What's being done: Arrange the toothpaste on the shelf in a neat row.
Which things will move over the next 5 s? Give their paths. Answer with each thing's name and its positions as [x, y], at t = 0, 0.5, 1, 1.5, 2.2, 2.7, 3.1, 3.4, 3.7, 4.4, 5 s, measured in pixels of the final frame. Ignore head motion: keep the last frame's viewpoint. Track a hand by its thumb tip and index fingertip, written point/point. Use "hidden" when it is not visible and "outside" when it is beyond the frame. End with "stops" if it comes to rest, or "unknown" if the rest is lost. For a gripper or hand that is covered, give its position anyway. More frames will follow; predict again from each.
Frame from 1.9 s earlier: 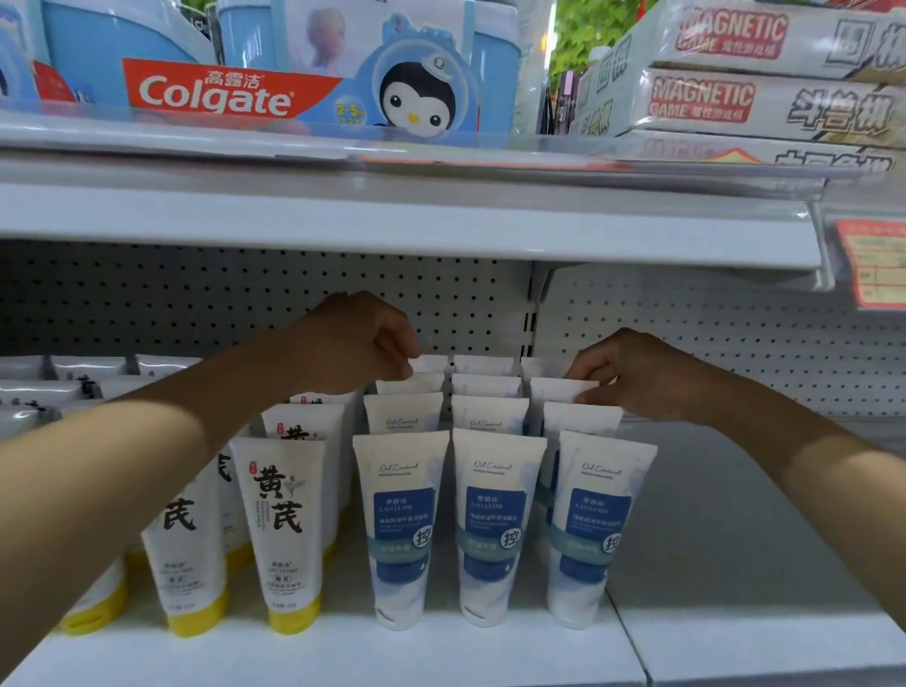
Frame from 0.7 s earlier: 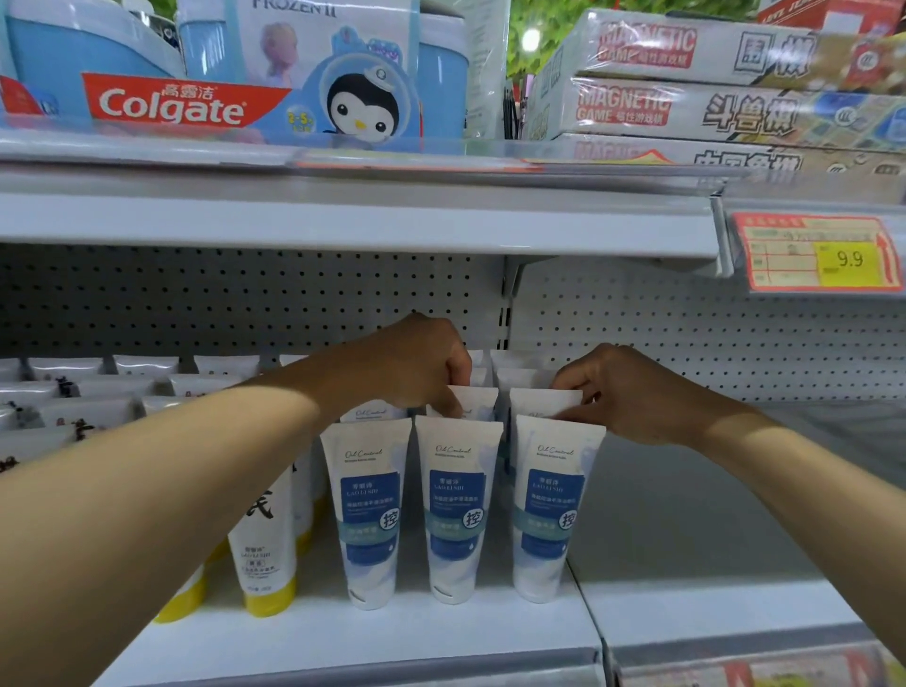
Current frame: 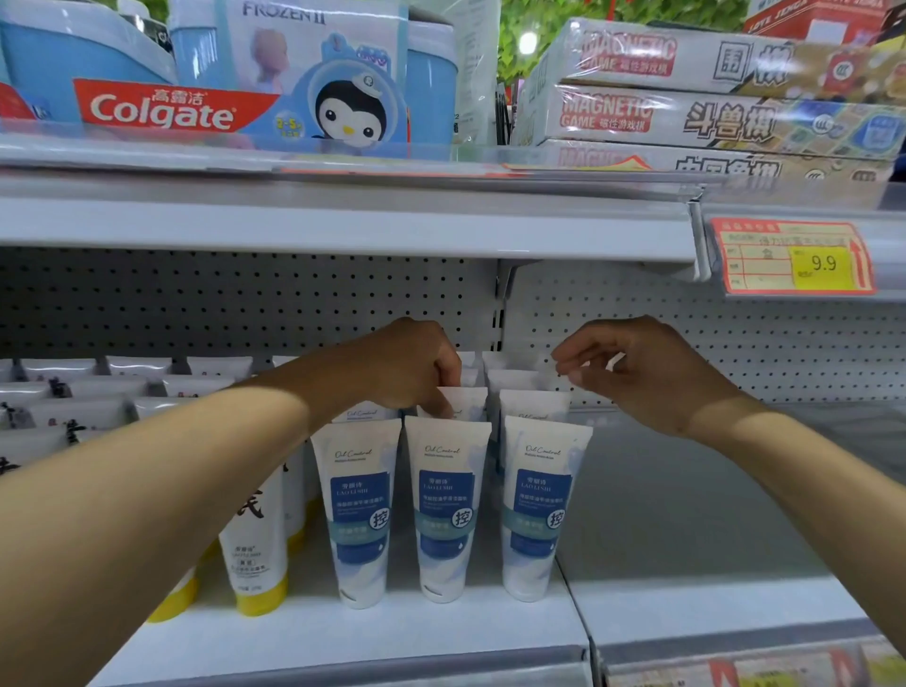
white and blue tube: [462, 404] [468, 403] [468, 403] [468, 403] [444, 404] [437, 405] [442, 404] stops
left hand: [456, 415]/[458, 409] [463, 474]/[455, 448] [468, 469]/[465, 452] [388, 431]/[396, 378] [360, 413]/[363, 393] [351, 392]/[358, 386] [366, 411]/[373, 392] [368, 423]/[366, 412] [366, 421]/[368, 411] [373, 373]/[367, 371] [358, 482]/[366, 456]
right hand: [564, 369]/[549, 363] [537, 461]/[554, 454] [548, 463]/[565, 460] [499, 426]/[488, 381] [444, 408]/[438, 405] [435, 410]/[433, 410] [436, 409]/[439, 410] [442, 394]/[429, 389] [468, 370]/[448, 371] [440, 437]/[441, 417] [438, 469]/[443, 454]

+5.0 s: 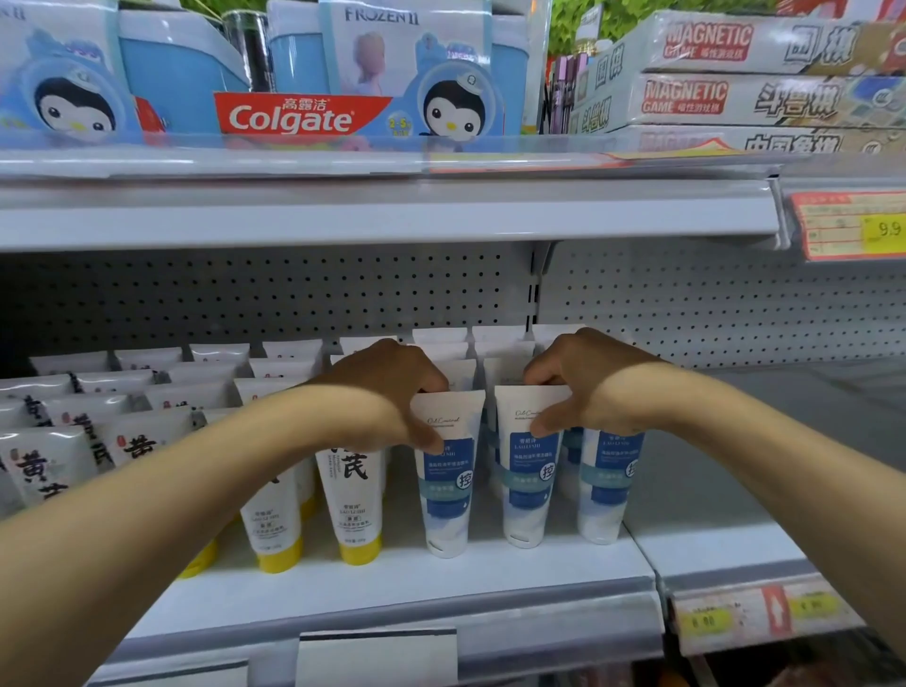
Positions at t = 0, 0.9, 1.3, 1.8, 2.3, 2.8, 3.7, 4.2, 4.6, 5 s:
white tube with yellow cap: [270, 513] [270, 513] [270, 513] [270, 513] [270, 513] [270, 513] [270, 513] [270, 513] [268, 484] [280, 483]
left hand: [449, 445]/[452, 423] [446, 442]/[447, 421] [452, 377]/[453, 352] [449, 344]/[462, 335] [417, 339]/[434, 336] [434, 339]/[447, 338] [304, 376]/[327, 372] [205, 407]/[220, 371] [232, 446]/[255, 390] [261, 443]/[267, 427]
right hand: [519, 431]/[527, 417] [587, 382]/[558, 330] [619, 380]/[590, 333] [603, 349]/[582, 344] [531, 373]/[526, 371] [529, 374]/[524, 374] [459, 383]/[437, 335] [363, 401]/[347, 351] [331, 436]/[339, 379] [330, 437]/[341, 422]

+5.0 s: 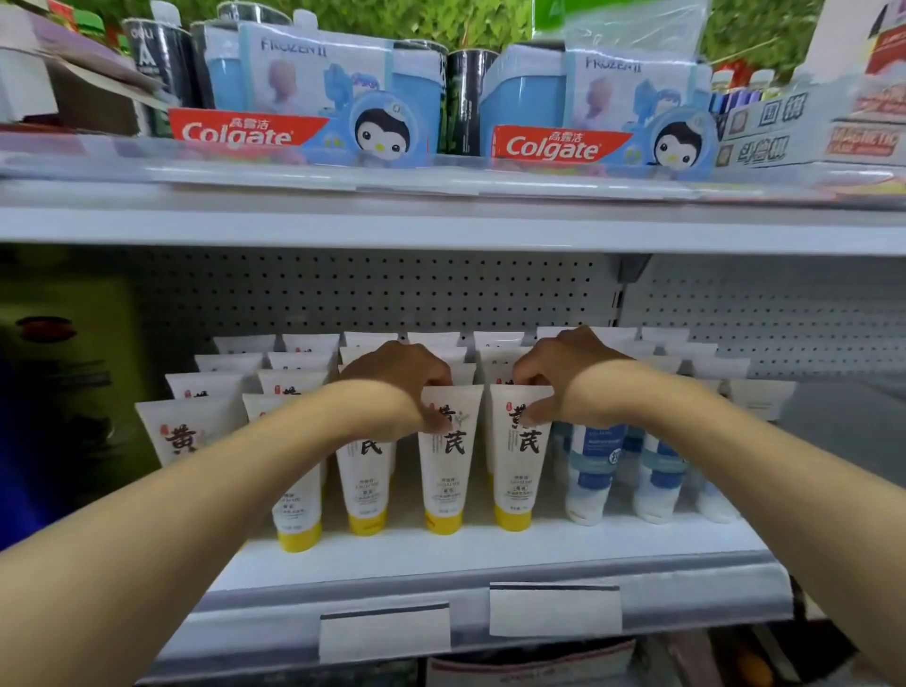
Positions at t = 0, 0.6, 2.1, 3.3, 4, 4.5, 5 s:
left hand: [453, 418]/[451, 404] [452, 416]/[450, 405] [441, 363]/[442, 353] [453, 342]/[450, 338] [446, 353]/[445, 353] [432, 331]/[437, 332] [436, 349]/[425, 343]
right hand: [513, 415]/[515, 403] [515, 418]/[508, 406] [507, 361]/[503, 355] [514, 338]/[501, 335] [506, 388]/[514, 387] [509, 389]/[516, 386] [536, 325]/[522, 318]

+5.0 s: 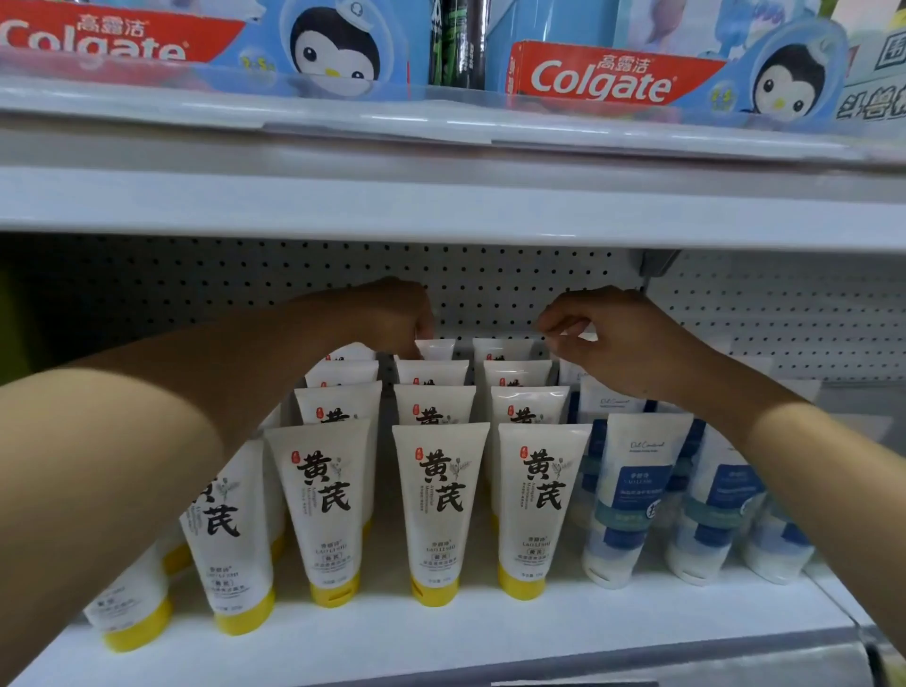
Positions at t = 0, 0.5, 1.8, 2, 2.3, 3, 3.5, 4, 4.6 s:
white tube with yellow cap: [324, 507] [324, 507] [324, 507] [324, 507] [324, 507] [324, 507] [331, 513] [338, 522] [344, 518]
left hand: [426, 358]/[413, 350] [426, 356]/[414, 356] [403, 331]/[418, 322] [388, 328]/[401, 320] [322, 329]/[341, 318] [315, 419]/[317, 411] [341, 465]/[333, 458] [345, 469]/[325, 469] [286, 379]/[303, 379]
right hand: [552, 334]/[534, 323] [553, 334]/[536, 324] [503, 356]/[520, 358] [502, 341]/[493, 332] [480, 324]/[466, 300] [383, 336]/[373, 350] [402, 335]/[383, 347] [406, 341]/[387, 352] [351, 383]/[342, 379]

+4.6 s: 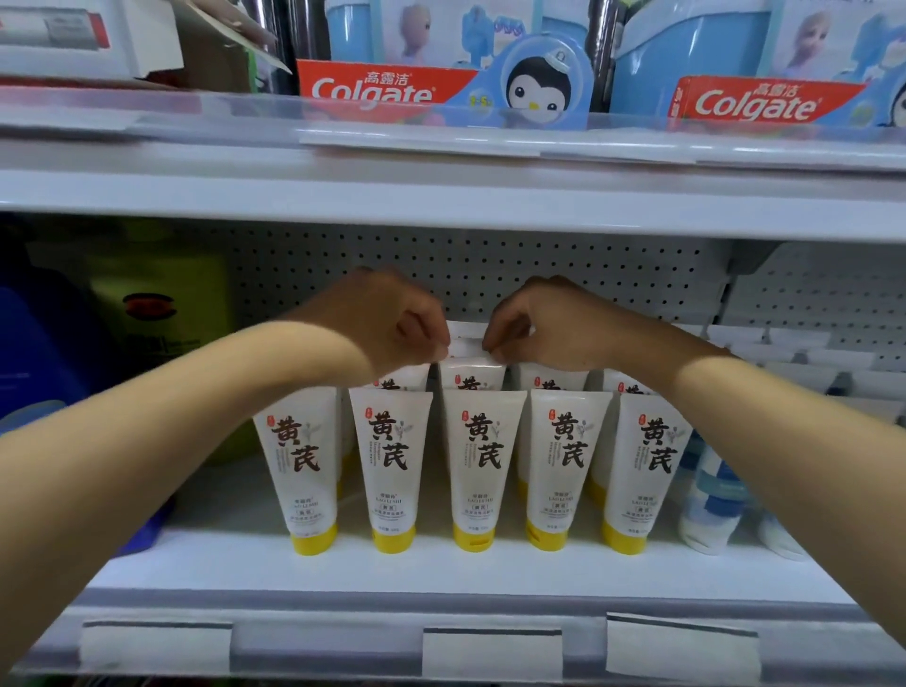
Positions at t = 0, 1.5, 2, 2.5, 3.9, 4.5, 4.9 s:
left hand: [448, 346]/[458, 348] [405, 349]/[413, 341] [407, 367]/[406, 359] [410, 359]/[411, 354] [313, 317]/[332, 313] [292, 448]/[305, 416] [287, 442]/[305, 413]
right hand: [484, 355]/[474, 352] [469, 358]/[469, 355] [470, 359]/[465, 358] [483, 304]/[465, 301] [415, 327]/[401, 312] [375, 434]/[376, 418] [379, 429]/[379, 416]

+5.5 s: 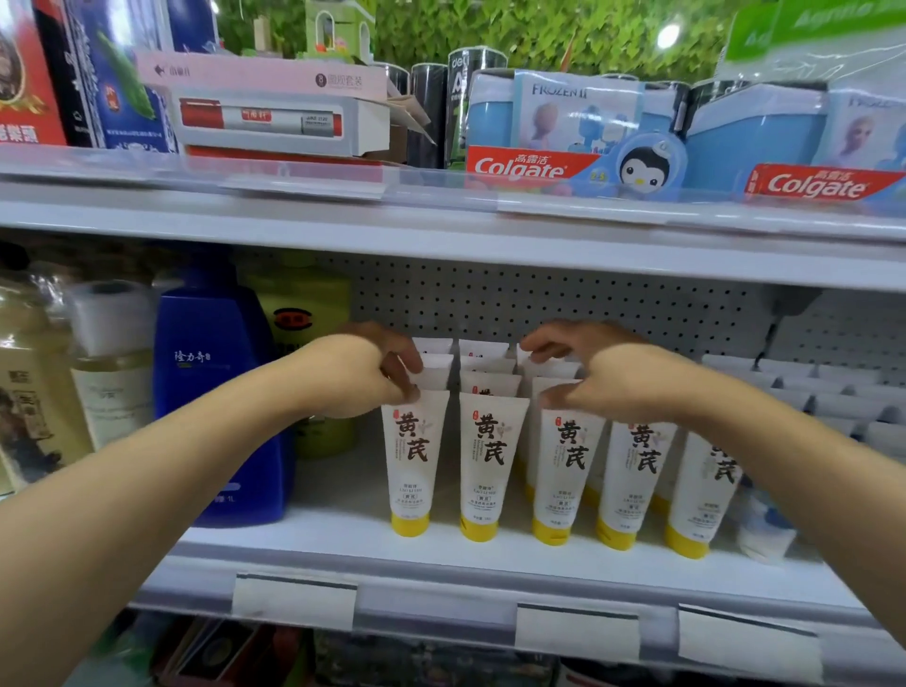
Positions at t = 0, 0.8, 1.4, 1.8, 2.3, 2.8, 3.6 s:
white tube with yellow cap: [705, 489] [705, 489] [705, 489] [705, 489] [716, 474] [714, 475] [705, 475]
left hand: [417, 395]/[427, 373] [545, 402]/[543, 361] [565, 426]/[563, 391] [549, 548]/[515, 489] [578, 506]/[540, 481] [571, 513]/[535, 484] [536, 515]/[519, 495]
right hand: [528, 398]/[511, 342] [752, 444]/[720, 377] [636, 551]/[635, 504] [640, 551]/[666, 517] [652, 557]/[670, 518] [645, 556]/[666, 518] [615, 520]/[639, 498]

